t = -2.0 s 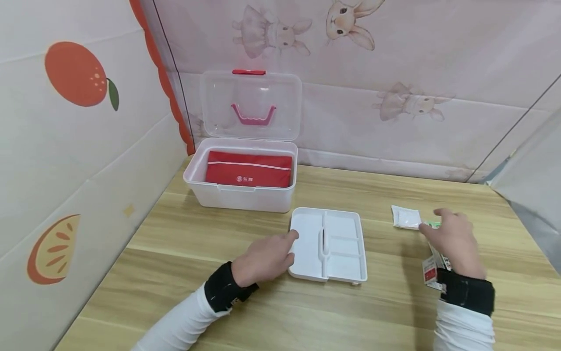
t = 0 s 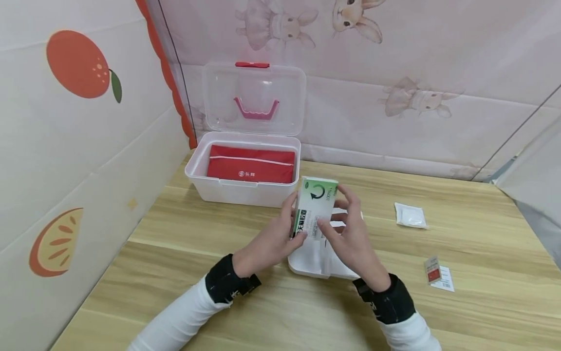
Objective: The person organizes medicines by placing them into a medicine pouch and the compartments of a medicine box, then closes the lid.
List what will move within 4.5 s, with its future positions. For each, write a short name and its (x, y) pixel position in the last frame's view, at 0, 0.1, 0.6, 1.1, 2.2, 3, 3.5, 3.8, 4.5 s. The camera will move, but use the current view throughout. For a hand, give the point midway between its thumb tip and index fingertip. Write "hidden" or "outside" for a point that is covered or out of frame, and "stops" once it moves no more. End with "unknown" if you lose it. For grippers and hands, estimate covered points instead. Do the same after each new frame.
green and white medicine box: (315, 207) (313, 209) (310, 221) (317, 229) (308, 239) (305, 234) (309, 233) (308, 235) (305, 239)
left hand: (302, 214) (299, 214) (299, 223) (301, 224) (300, 221) (294, 214) (305, 231) (305, 237) (301, 248)
right hand: (324, 203) (324, 205) (323, 215) (331, 226) (326, 236) (323, 234) stops

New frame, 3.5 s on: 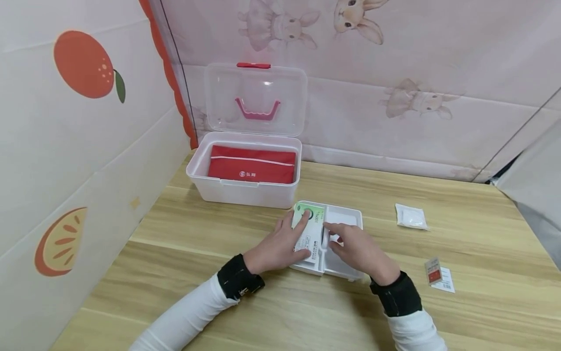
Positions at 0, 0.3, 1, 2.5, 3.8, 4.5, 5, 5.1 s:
red and white medicine sachet: (439, 275) (439, 275) (439, 275) (402, 247) (318, 243) (342, 231) (336, 256) (335, 259)
left hand: (305, 232) (306, 237) (302, 248) (302, 247) (312, 244) (309, 240) (312, 249) (313, 251)
right hand: (323, 235) (323, 235) (320, 235) (399, 237) (325, 241) (348, 234) (349, 262) (346, 266)

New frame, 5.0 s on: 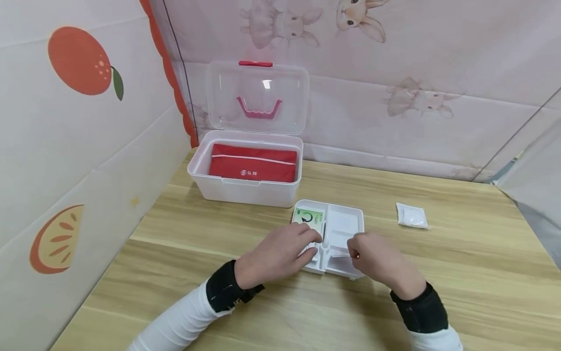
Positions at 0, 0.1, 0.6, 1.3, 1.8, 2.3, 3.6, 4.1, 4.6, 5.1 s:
white medicine sachet: (412, 215) (412, 215) (412, 215) (412, 215) (412, 215) (412, 215) (366, 218) (338, 231) (335, 237) (330, 242)
left hand: (316, 246) (316, 249) (320, 265) (327, 279) (327, 276) (327, 277) (321, 228) (329, 237) (328, 242) (325, 245)
right hand: (352, 260) (349, 264) (339, 273) (340, 271) (340, 263) (384, 229) (366, 215) (332, 232) (333, 244) (332, 246)

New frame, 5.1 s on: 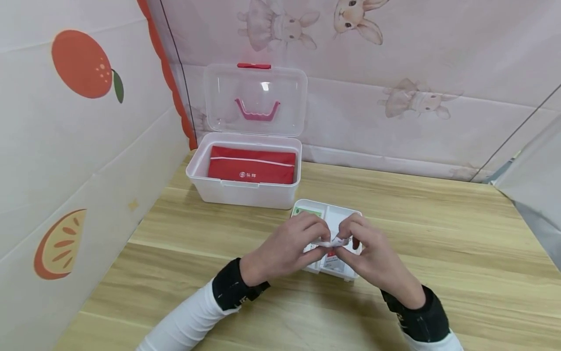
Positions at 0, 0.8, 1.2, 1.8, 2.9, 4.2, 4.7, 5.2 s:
white medicine sachet: (330, 243) (328, 244) (328, 244) (326, 238) (330, 231) (326, 226) (322, 213) (314, 227)
left hand: (325, 246) (325, 248) (322, 243) (318, 238) (314, 231) (322, 233) (318, 234) (313, 217)
right hand: (332, 247) (329, 247) (329, 245) (325, 239) (328, 243) (333, 235) (326, 237) (314, 248)

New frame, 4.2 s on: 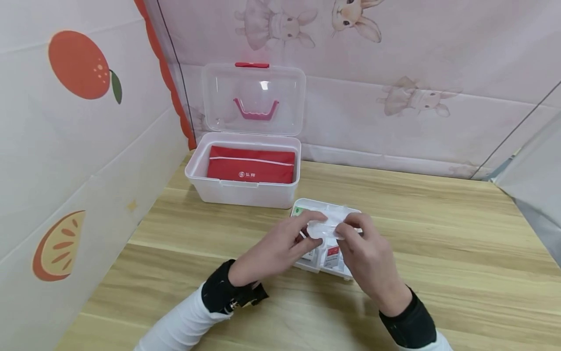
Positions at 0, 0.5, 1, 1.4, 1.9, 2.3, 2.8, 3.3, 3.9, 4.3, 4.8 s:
white medicine sachet: (324, 225) (321, 213) (312, 226) (309, 231) (308, 236) (312, 235) (320, 228) (321, 227) (332, 224) (349, 210) (349, 216)
left hand: (321, 232) (317, 234) (312, 217) (308, 217) (314, 225) (315, 229) (319, 221) (322, 229) (322, 230) (335, 212) (337, 216)
right hand: (332, 235) (324, 236) (313, 248) (307, 251) (311, 251) (317, 242) (323, 232) (326, 227) (336, 233) (351, 215) (352, 224)

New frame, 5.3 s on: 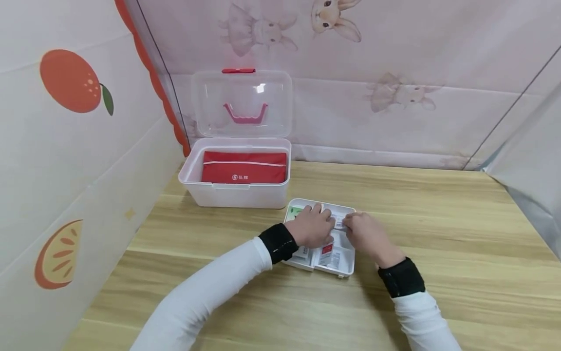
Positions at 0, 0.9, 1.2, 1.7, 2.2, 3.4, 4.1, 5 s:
white compartment tray: (318, 238) (318, 238) (318, 238) (318, 238) (314, 235) (319, 240) (317, 232) (233, 157)
white medicine sachet: (340, 221) (329, 223) (330, 224) (329, 218) (323, 217) (332, 216) stops
left hand: (328, 229) (324, 230) (326, 227) (279, 215) (278, 231) (283, 232) (273, 227) (189, 161)
right hand: (342, 228) (337, 235) (338, 234) (336, 228) (323, 225) (339, 233) (341, 221) (258, 146)

